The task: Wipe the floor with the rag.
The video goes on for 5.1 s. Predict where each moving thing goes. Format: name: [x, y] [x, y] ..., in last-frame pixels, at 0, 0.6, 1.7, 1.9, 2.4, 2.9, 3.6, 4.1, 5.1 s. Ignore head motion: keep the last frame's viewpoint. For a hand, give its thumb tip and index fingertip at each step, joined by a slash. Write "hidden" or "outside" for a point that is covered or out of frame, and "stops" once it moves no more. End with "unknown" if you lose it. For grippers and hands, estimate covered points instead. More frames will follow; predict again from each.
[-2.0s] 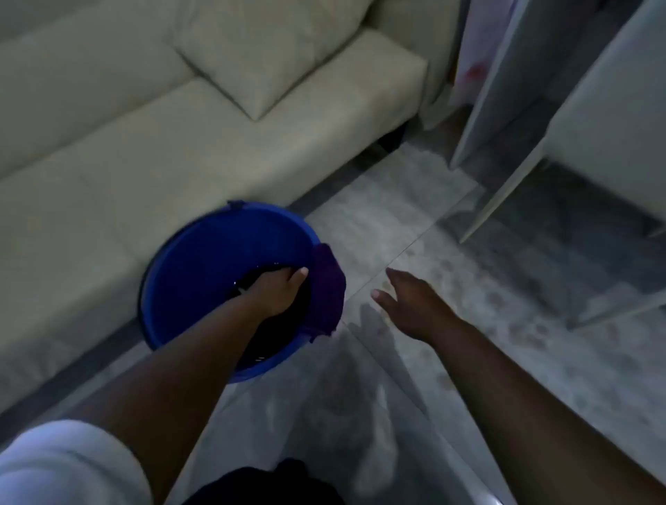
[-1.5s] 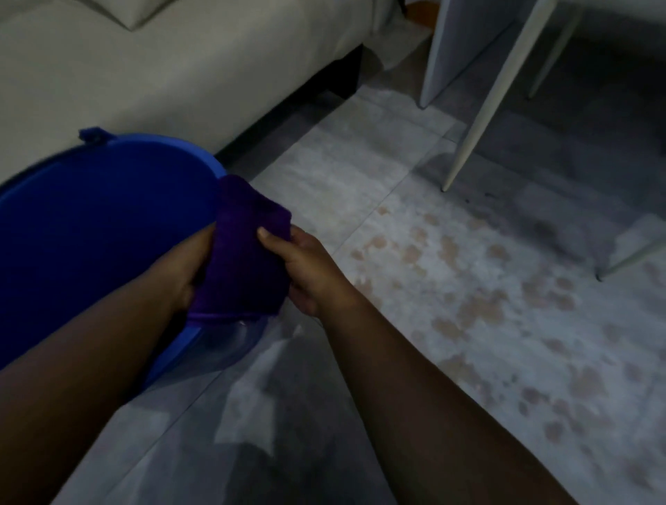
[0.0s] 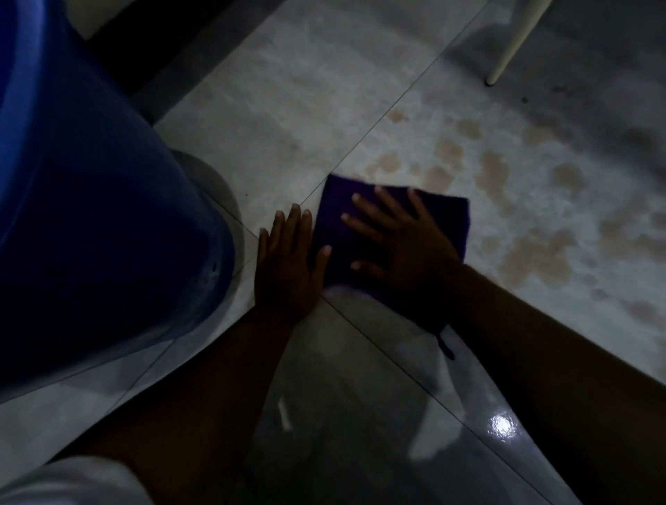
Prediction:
purple rag: [391, 248] [381, 221] [441, 46] [421, 62] [586, 172] [529, 282] [580, 106] [654, 152] [662, 473]
left hand: [327, 245]/[307, 215] [323, 222]/[280, 196] [373, 231]/[332, 198] [372, 228]/[330, 196] [367, 223]/[330, 192] [440, 202]/[407, 173] [458, 209]/[425, 168] [458, 208]/[423, 170] [511, 296]/[487, 240]
right hand: [356, 263]/[349, 216] [349, 240]/[347, 195] [413, 34]/[447, 11] [389, 57]/[414, 30] [547, 171]/[558, 135] [500, 301]/[485, 252] [542, 105]/[543, 77] [600, 139]/[633, 105] [620, 493]/[603, 418]

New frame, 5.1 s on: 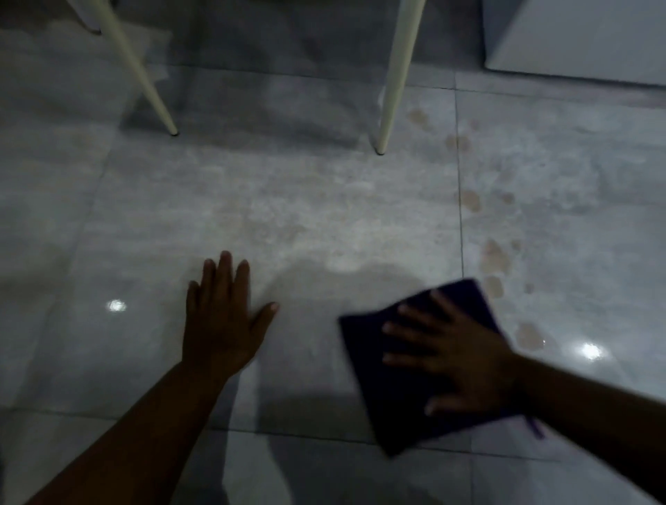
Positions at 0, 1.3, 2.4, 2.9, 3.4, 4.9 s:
purple rag: [429, 364] [466, 307] [547, 164] [614, 350] [580, 428] [409, 276]
left hand: [272, 303]/[242, 264] [355, 234]/[327, 208] [356, 239]/[325, 208] [358, 242]/[327, 208] [411, 255]/[391, 216] [315, 285]/[295, 255]
right hand: [419, 399]/[387, 348] [452, 333]/[428, 287] [512, 151]/[533, 127] [577, 363]/[569, 307] [556, 454]/[535, 389] [383, 301]/[372, 252]

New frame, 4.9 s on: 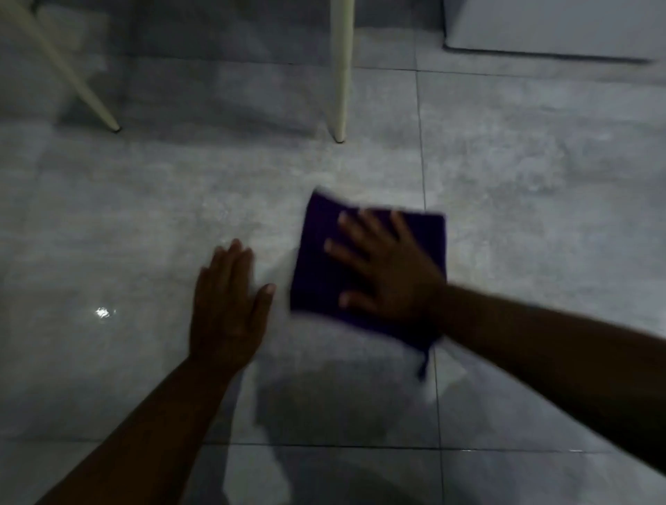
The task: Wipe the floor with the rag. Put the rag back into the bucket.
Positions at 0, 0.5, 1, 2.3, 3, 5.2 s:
purple rag: [369, 269] [374, 227] [340, 278] [247, 432] [401, 415] hidden
left hand: [269, 285]/[248, 254] [151, 337]/[126, 303] [85, 347]/[56, 313] [51, 388]/[17, 358] [125, 366]/[90, 335] unknown
right hand: [343, 297]/[331, 246] [345, 247]/[332, 194] [331, 308]/[295, 265] [252, 468]/[203, 431] [397, 451]/[350, 401] unknown

